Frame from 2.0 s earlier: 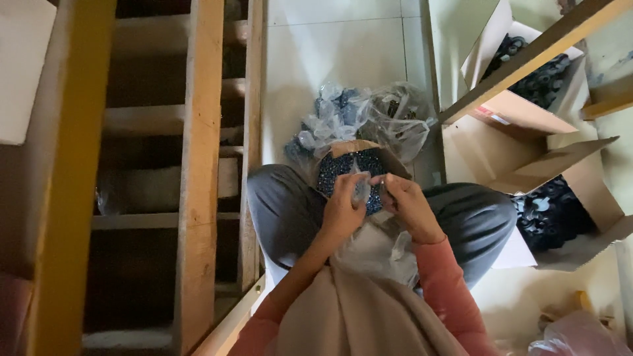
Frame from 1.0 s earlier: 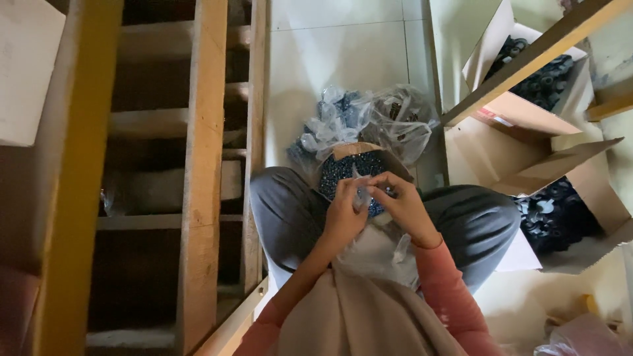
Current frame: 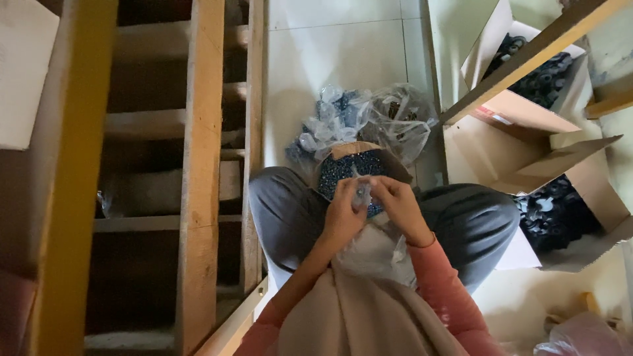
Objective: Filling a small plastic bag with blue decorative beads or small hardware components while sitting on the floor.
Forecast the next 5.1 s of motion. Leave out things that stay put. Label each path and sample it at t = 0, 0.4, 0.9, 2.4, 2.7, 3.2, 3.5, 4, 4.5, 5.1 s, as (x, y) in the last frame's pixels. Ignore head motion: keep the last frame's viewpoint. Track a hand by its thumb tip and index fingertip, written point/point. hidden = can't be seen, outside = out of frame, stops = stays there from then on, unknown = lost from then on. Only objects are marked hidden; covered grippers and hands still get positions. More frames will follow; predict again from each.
left hand: (365, 206)/(363, 183) (356, 197)/(362, 168) (357, 198)/(364, 170) (365, 203)/(370, 176) (362, 205)/(369, 174) (365, 204)/(369, 172) (362, 204)/(370, 173) (362, 201)/(369, 171) (360, 205)/(364, 173) (362, 203)/(364, 175)
right hand: (367, 178)/(362, 187) (393, 174)/(392, 169) (378, 182)/(376, 168) (367, 183)/(363, 184) (389, 172)/(374, 176) (378, 181)/(376, 181) (384, 183)/(378, 168) (386, 177)/(380, 170) (391, 177)/(374, 181) (369, 183)/(363, 174)

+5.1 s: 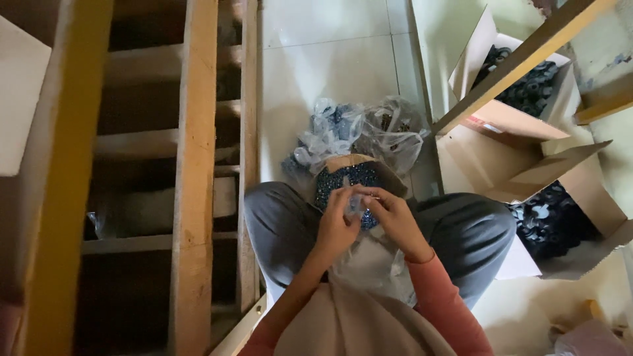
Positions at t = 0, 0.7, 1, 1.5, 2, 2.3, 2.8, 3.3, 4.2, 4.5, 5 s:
right hand: (364, 198)/(358, 188) (366, 198)/(362, 197) (376, 202)/(371, 188) (384, 198)/(373, 194) (359, 203)/(355, 193) (379, 200)/(372, 184) (363, 204)/(365, 201) (372, 203)/(364, 187) (380, 204)/(377, 185) (390, 196)/(387, 186) (365, 206)/(364, 185)

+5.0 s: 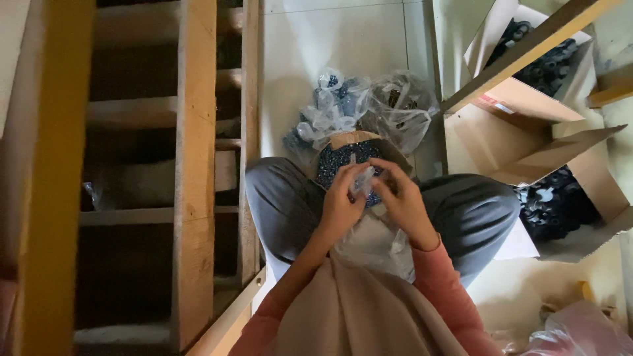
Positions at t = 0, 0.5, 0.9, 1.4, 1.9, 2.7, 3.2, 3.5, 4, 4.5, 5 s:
small clear plastic bag: (362, 182) (363, 183) (362, 183) (361, 183) (363, 178) (333, 176) (334, 168) (334, 167) (339, 169) stops
left hand: (361, 191)/(369, 165) (363, 192)/(368, 168) (360, 193)/(368, 163) (363, 191)/(368, 162) (347, 181)/(353, 179) (327, 184)/(334, 159) (323, 178)/(333, 162) (323, 173)/(333, 157) (329, 173)/(339, 157) stops
right hand: (372, 183)/(371, 162) (378, 182)/(379, 161) (385, 176)/(387, 157) (368, 170)/(372, 146) (370, 177)/(374, 173) (378, 198)/(383, 172) (346, 180)/(354, 156) (346, 185)/(350, 165) (355, 197)/(354, 181) (377, 178)/(372, 175) (381, 172)/(378, 168)

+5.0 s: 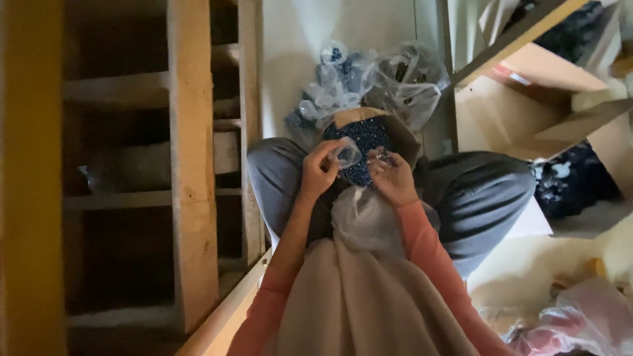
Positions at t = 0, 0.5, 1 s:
right hand: (388, 155)/(384, 150) (380, 158)/(372, 152) (352, 158)/(349, 148)

